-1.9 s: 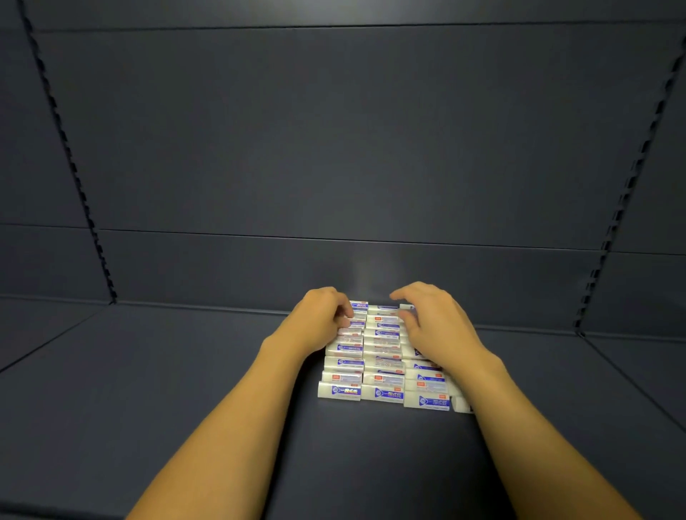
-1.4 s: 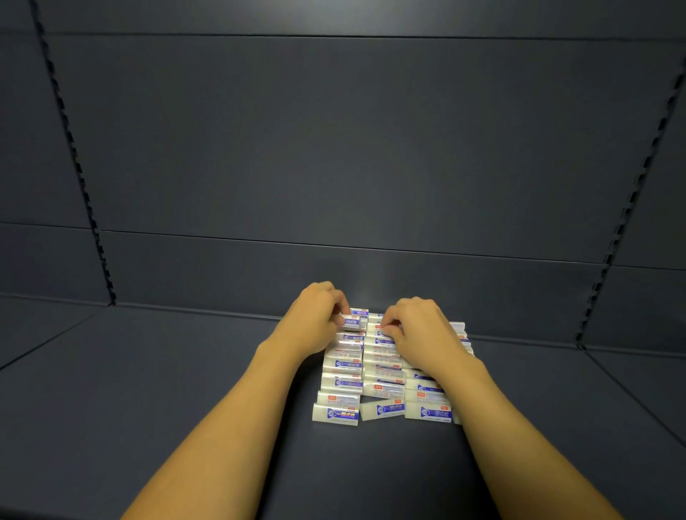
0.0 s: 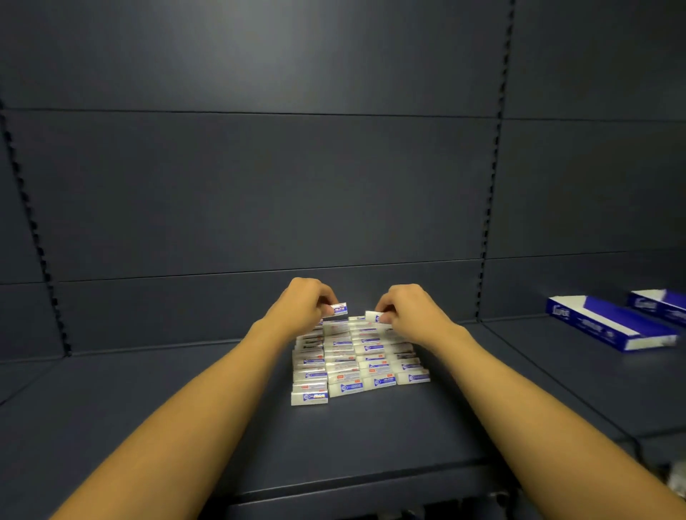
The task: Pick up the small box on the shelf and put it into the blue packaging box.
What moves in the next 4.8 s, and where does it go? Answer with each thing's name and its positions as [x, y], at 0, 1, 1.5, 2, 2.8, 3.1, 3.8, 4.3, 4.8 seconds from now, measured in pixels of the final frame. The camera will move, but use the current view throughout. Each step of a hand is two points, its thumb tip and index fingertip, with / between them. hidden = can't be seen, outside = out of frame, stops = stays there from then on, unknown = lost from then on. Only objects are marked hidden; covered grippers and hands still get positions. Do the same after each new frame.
small white gum pack with blue label: [338, 309] [553, 347] [606, 333] [607, 295] [618, 287] [608, 291] [598, 301] [592, 303] [587, 304]
small white gum pack with blue label: [375, 316] [656, 358] outside [664, 292] [641, 286] [615, 291] [606, 283] [604, 287] [595, 300]
left hand: [326, 307]/[333, 305] [504, 340]/[505, 337] [550, 326]/[549, 325] [563, 295]/[562, 295] [574, 291]/[568, 289] [568, 296]/[564, 294] [562, 303]/[561, 303] [551, 299]/[550, 299] [549, 304]/[548, 303]
right hand: [382, 315]/[378, 314] [643, 351]/[630, 354] [679, 341]/[663, 342] [655, 294]/[642, 293] [624, 288]/[615, 289] [599, 294]/[592, 292] [593, 289]/[587, 286] [588, 289]/[581, 287] [581, 295]/[574, 298]

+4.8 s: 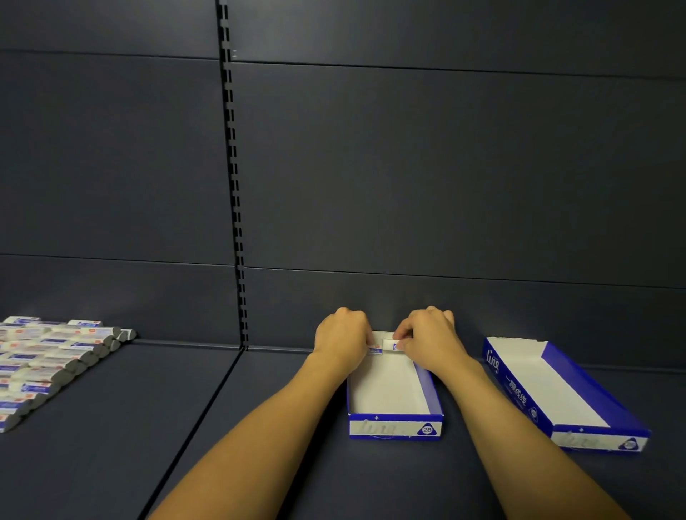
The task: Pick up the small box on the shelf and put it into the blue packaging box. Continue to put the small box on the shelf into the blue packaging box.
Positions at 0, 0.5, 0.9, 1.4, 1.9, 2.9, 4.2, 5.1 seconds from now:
left hand: [362, 338]/[368, 336] [355, 336]/[359, 337] [355, 334]/[359, 334] [355, 333]/[358, 332] [355, 335]/[359, 337] [136, 362]/[136, 365] outside outside
right hand: [400, 333]/[394, 335] [408, 338]/[402, 345] [396, 341]/[402, 345] [400, 337]/[398, 340] [405, 342]/[398, 347] [294, 341]/[293, 327] [24, 338]/[38, 326] [5, 343]/[9, 332]

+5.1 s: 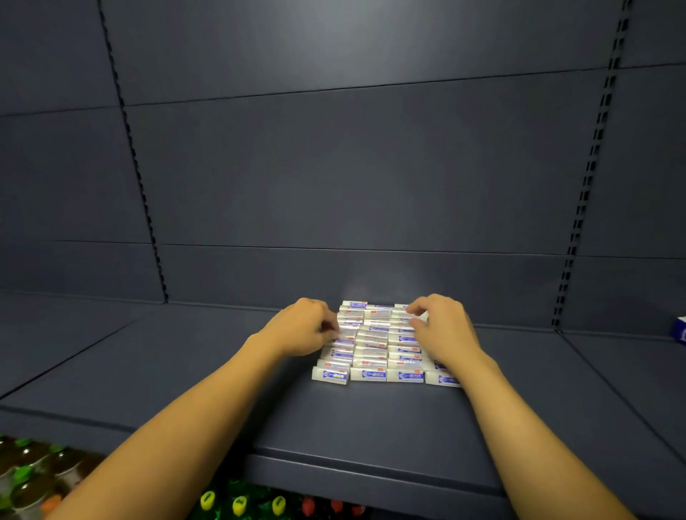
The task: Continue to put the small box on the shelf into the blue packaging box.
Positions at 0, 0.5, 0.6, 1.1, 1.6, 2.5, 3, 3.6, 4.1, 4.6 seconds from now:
small white gum pack with blue label: [342, 341] [342, 341] [342, 341] [336, 339] [343, 323] [497, 342] [669, 407] outside outside outside
small white gum pack with blue label: [406, 376] [406, 376] [406, 376] [401, 378] [403, 353] [597, 376] outside outside outside outside
left hand: [335, 332]/[338, 330] [338, 343]/[343, 336] [337, 345]/[341, 337] [331, 345]/[330, 334] [343, 328]/[346, 318] [491, 354]/[493, 342] [644, 414]/[642, 394] outside outside outside
right hand: [414, 319]/[408, 311] [415, 337]/[409, 334] [409, 349]/[403, 346] [405, 386]/[405, 374] [406, 357]/[407, 350] [609, 384]/[615, 383] outside outside outside outside

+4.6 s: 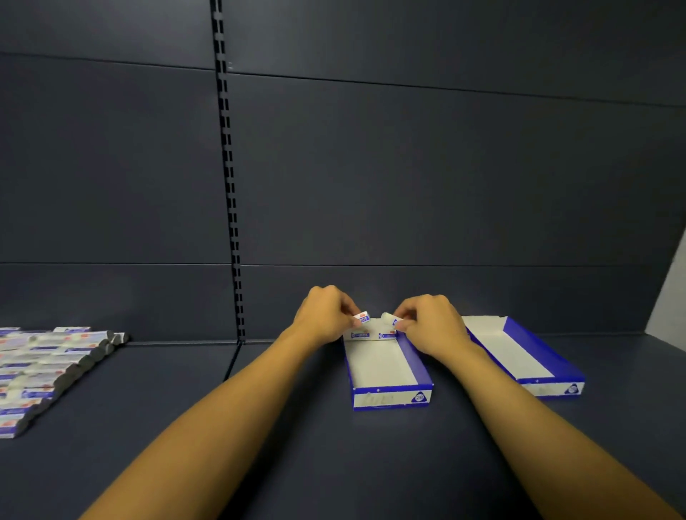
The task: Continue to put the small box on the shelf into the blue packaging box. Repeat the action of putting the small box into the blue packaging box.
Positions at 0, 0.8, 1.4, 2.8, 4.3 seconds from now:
small white gum pack with blue label: [361, 318] [362, 333] [362, 339] [363, 342] hidden
small white gum pack with blue label: [390, 321] [372, 323] [381, 335] [379, 341] hidden
left hand: [359, 321]/[356, 316] [359, 332]/[359, 326] [355, 335]/[357, 327] [351, 336]/[354, 333] [138, 364]/[135, 375]
right hand: [396, 320]/[397, 316] [379, 327]/[377, 323] [387, 330]/[386, 328] [381, 337]/[388, 326] [298, 340]/[291, 328]

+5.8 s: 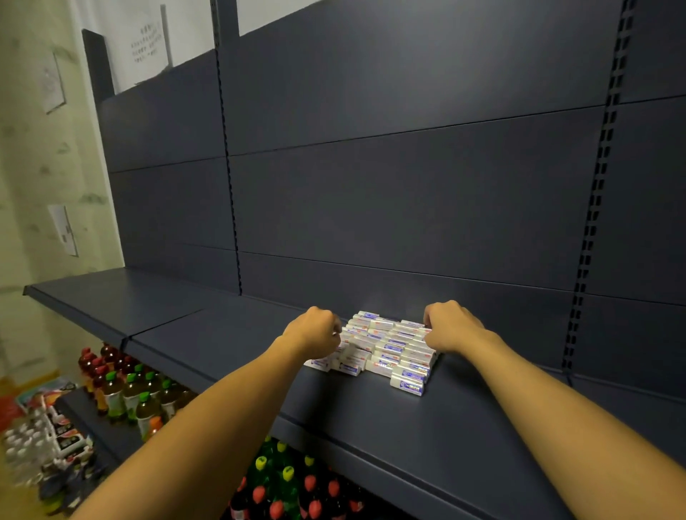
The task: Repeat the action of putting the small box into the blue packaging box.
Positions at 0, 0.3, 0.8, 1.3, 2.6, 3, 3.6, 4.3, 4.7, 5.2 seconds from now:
small white gum pack with blue label: hidden hidden [389, 342] [389, 342] [375, 317] [397, 316] [505, 347] outside outside outside
small white gum pack with blue label: hidden hidden [413, 367] [413, 367] [412, 364] [477, 361] [646, 425] outside outside outside
left hand: [331, 334]/[337, 334] [373, 329]/[380, 324] [382, 335]/[388, 337] [387, 340]/[393, 337] [368, 314]/[379, 312] [385, 307]/[401, 313] [484, 337]/[501, 345] [641, 408]/[662, 417] [671, 394]/outside outside
right hand: [437, 335]/[431, 329] [437, 336]/[429, 328] [425, 353]/[422, 346] [416, 361]/[419, 358] [412, 360]/[412, 355] [477, 362]/[479, 358] [667, 435]/[670, 432] outside outside outside

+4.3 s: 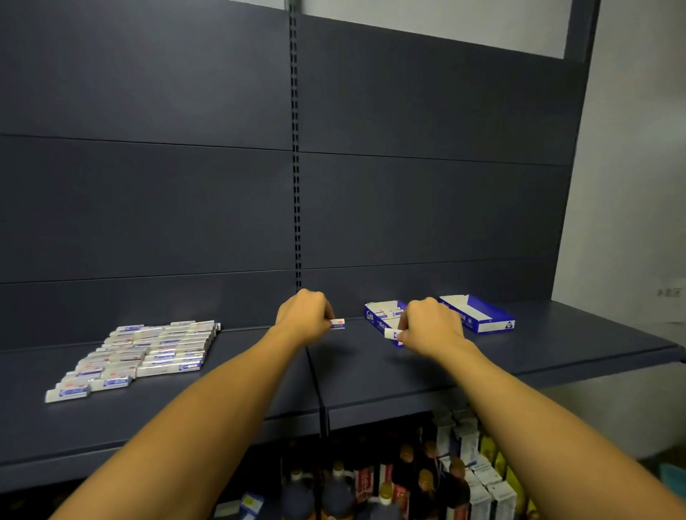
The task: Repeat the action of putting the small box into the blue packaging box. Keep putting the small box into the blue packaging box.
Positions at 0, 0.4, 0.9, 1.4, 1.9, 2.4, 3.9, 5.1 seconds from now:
small white gum pack with blue label: [337, 323] [348, 313] [372, 294] [384, 296] [384, 304] [387, 313] [384, 320] [386, 320]
small white gum pack with blue label: [393, 335] [402, 319] [403, 302] [398, 305] [394, 301] [392, 304] [392, 321] [393, 320]
left hand: [321, 320]/[329, 322] [335, 311]/[342, 312] [361, 294]/[367, 295] [374, 297]/[379, 297] [372, 302]/[378, 301] [378, 310]/[379, 308] [374, 317]/[373, 315] [380, 317]/[373, 312]
right hand: [399, 335]/[405, 325] [407, 317]/[406, 310] [407, 301]/[406, 298] [401, 304]/[401, 302] [398, 301]/[402, 299] [397, 303]/[400, 301] [396, 313]/[395, 312] [396, 318]/[398, 311]

